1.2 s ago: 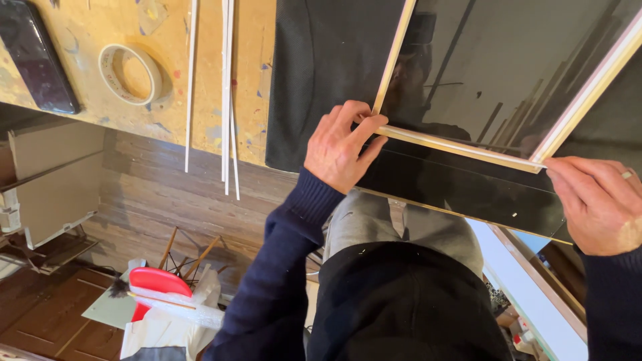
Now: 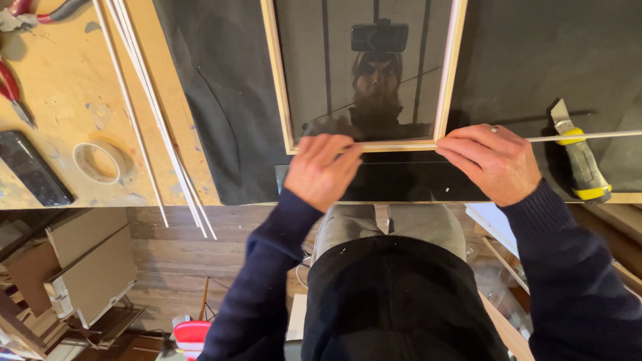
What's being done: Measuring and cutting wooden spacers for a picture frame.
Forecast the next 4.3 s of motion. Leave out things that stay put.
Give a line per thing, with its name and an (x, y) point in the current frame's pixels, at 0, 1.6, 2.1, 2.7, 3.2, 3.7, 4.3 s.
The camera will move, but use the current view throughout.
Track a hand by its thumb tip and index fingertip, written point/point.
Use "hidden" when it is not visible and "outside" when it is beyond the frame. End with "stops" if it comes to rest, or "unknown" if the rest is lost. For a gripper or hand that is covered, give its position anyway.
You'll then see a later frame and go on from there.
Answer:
thin white spacer strip: (435, 143) (470, 144) stops
yellow and black utility knife: (580, 156) (636, 210) (477, 221) (451, 213) (451, 216) (449, 214) (445, 213)
left hand: (356, 161)/(359, 148) (427, 149)/(432, 147) (425, 151)/(434, 142) stops
right hand: (444, 154)/(444, 142) outside (448, 239)/(470, 233) (425, 222)/(443, 225) (425, 225)/(444, 229) (424, 222)/(443, 225) (420, 223)/(438, 223)

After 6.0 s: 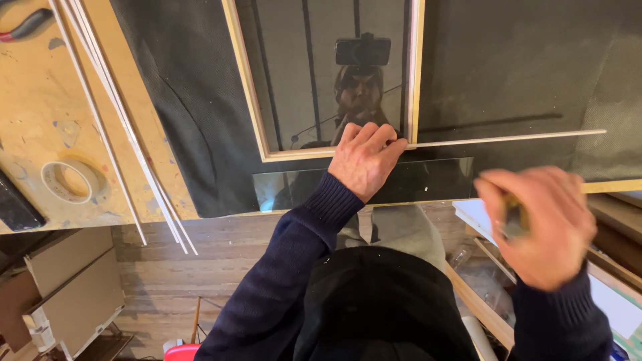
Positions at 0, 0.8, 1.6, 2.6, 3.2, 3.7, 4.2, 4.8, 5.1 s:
thin white spacer strip: (436, 143) (418, 152) (505, 175) (446, 181) (438, 172) (422, 177) stops
yellow and black utility knife: (515, 215) (468, 172) (619, 256) (545, 275) (511, 284) (455, 259) (448, 247) (493, 224) (535, 184)
left hand: (393, 155)/(402, 145) (253, 147)/(238, 143) (424, 217)/(430, 180) (392, 195)/(404, 181) (365, 193)/(370, 180) stops
right hand: (488, 192)/(496, 187) (457, 157)/(451, 154) (594, 237)/(599, 230) unknown

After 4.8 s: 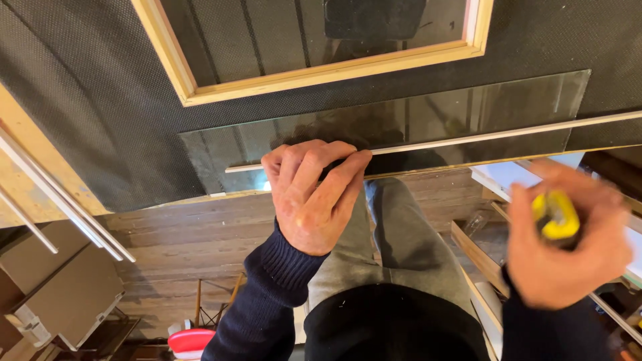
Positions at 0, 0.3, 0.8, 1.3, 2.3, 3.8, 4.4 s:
thin white spacer strip: (451, 141) (447, 146) (439, 150) (436, 151) (443, 155) (457, 153) (456, 153)
yellow and black utility knife: (555, 218) (609, 154) (607, 173) (607, 178) (606, 187) (452, 231) (451, 230)
left hand: (362, 169)/(364, 153) (359, 174)/(367, 155) (260, 177)/(241, 165) (239, 176)/(230, 168) (257, 178)/(253, 173) (403, 195)/(441, 158) (404, 195)/(439, 159)
right hand: (520, 199)/(547, 198) (587, 159)/(583, 144) (579, 150)/(578, 143) (589, 150)/(583, 137) (574, 162)/(579, 159) (437, 243)/(467, 198) (436, 243)/(465, 197)

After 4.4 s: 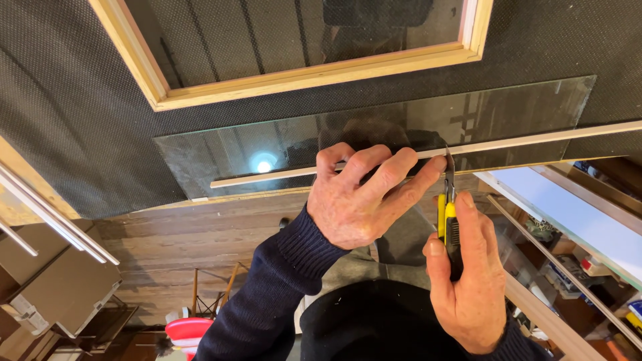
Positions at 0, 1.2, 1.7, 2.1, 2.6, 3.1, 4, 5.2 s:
thin white spacer strip: (456, 149) (459, 151) (478, 175) (469, 175) (463, 168) (465, 169) (463, 167) (311, 222)
yellow and black utility knife: (450, 229) (442, 220) (438, 232) (434, 233) (431, 224) (430, 225) (428, 227) outside
left hand: (401, 193)/(438, 155) (401, 194)/(427, 159) (402, 221)/(424, 200) (413, 227)/(423, 195) (412, 220)/(424, 187) (412, 218)/(420, 185) (408, 215)/(421, 185) (393, 215)/(396, 210)
right hand: (435, 241)/(466, 194) (428, 234)/(455, 192) (428, 243)/(447, 203) (427, 248)/(447, 212) (426, 246)/(445, 208) (424, 245)/(443, 205) (424, 248)/(444, 209) outside

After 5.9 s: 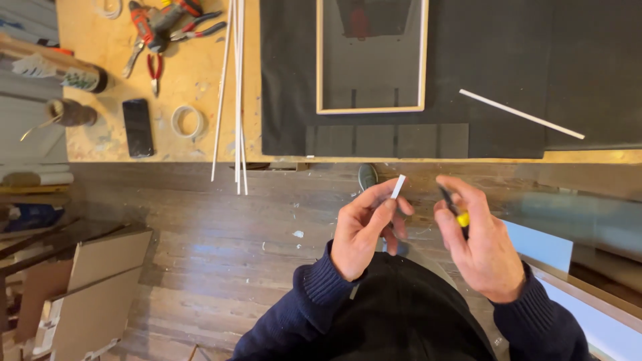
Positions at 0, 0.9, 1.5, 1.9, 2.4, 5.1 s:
thin white spacer strip: (397, 189) (263, 226) (183, 233) (182, 249) (160, 240) (409, 264)
yellow and black utility knife: (458, 214) (309, 233) (212, 245) (205, 233) (202, 251) (474, 303)
left hand: (389, 204)/(403, 183) (257, 245)/(267, 214) (179, 249)/(187, 222) (175, 256)/(188, 246) (169, 260)/(164, 253) (238, 182)/(232, 188)
right hand: (440, 213)/(445, 182) (287, 243)/(256, 217) (194, 236)/(184, 220) (188, 247)/(183, 239) (187, 251)/(177, 245) (439, 284)/(445, 288)

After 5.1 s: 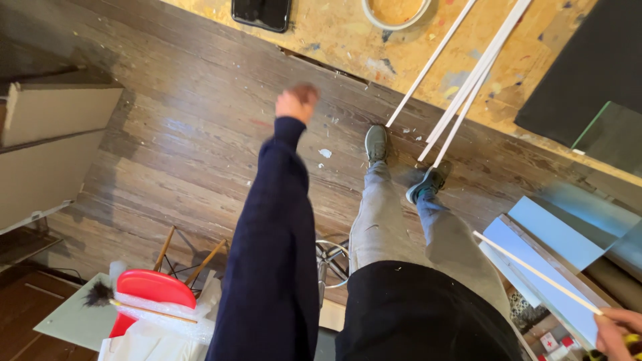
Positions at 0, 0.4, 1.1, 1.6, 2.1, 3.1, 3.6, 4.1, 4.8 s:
thin white spacer strip: (542, 276) (529, 287) outside outside outside outside outside outside outside
yellow and black utility knife: (632, 349) (609, 328) outside outside stops
left hand: (311, 93)/(296, 98) (539, 306)/(552, 284) outside outside (515, 181)/(510, 181) (630, 134)/(641, 116) outside outside outside
right hand: (598, 319)/(602, 324) (577, 314)/(580, 306) outside outside outside outside outside outside outside

